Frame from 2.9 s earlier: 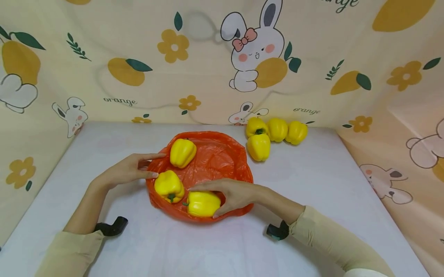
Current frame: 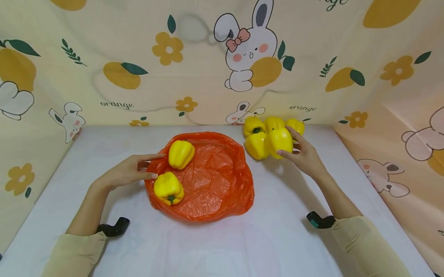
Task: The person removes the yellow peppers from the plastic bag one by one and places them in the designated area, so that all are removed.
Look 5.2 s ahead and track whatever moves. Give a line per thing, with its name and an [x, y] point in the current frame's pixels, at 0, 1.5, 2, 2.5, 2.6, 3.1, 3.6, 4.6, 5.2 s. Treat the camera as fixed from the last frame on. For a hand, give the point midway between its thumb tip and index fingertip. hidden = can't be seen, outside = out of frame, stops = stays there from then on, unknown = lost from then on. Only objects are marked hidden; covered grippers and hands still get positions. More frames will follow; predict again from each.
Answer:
yellow bell pepper: [280, 142] [280, 149] stops
right hand: [286, 138] [284, 144] [285, 141] [280, 134] [277, 133] [254, 134] [232, 138] [193, 154] [187, 150]

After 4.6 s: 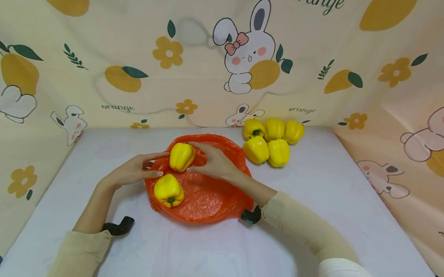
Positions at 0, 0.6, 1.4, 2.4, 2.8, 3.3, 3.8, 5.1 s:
yellow bell pepper: [182, 157] [183, 154] [185, 156] [212, 150] [227, 146] [249, 145] [269, 144] [302, 146]
right hand: [193, 156] [187, 152] [190, 155] [218, 149] [234, 145] [256, 144] [278, 142] [311, 142]

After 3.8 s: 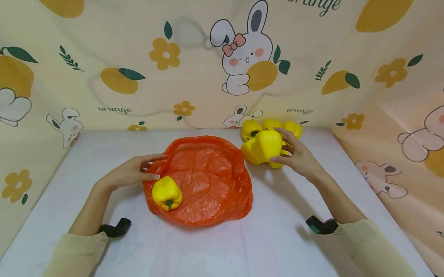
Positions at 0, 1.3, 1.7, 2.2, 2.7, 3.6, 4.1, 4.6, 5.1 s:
yellow bell pepper: [268, 145] [300, 147] [300, 152] [297, 155] stops
left hand: [168, 167] [167, 171] [167, 172] [167, 173] [167, 173] [164, 174] [163, 178] [165, 183] [165, 184]
right hand: [276, 143] [309, 143] [308, 148] [304, 151] [303, 148] [301, 140] [283, 142] [254, 152] [226, 161]

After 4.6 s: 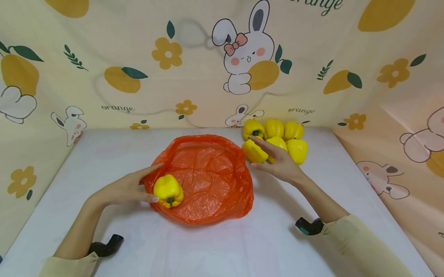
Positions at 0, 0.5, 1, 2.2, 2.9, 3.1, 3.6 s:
yellow bell pepper: [168, 191] [168, 191] [168, 191] [169, 191] [194, 176] [204, 172] [223, 168]
right hand: [255, 151] [227, 159] [196, 175] [173, 189] [201, 171] [209, 168] [231, 164]

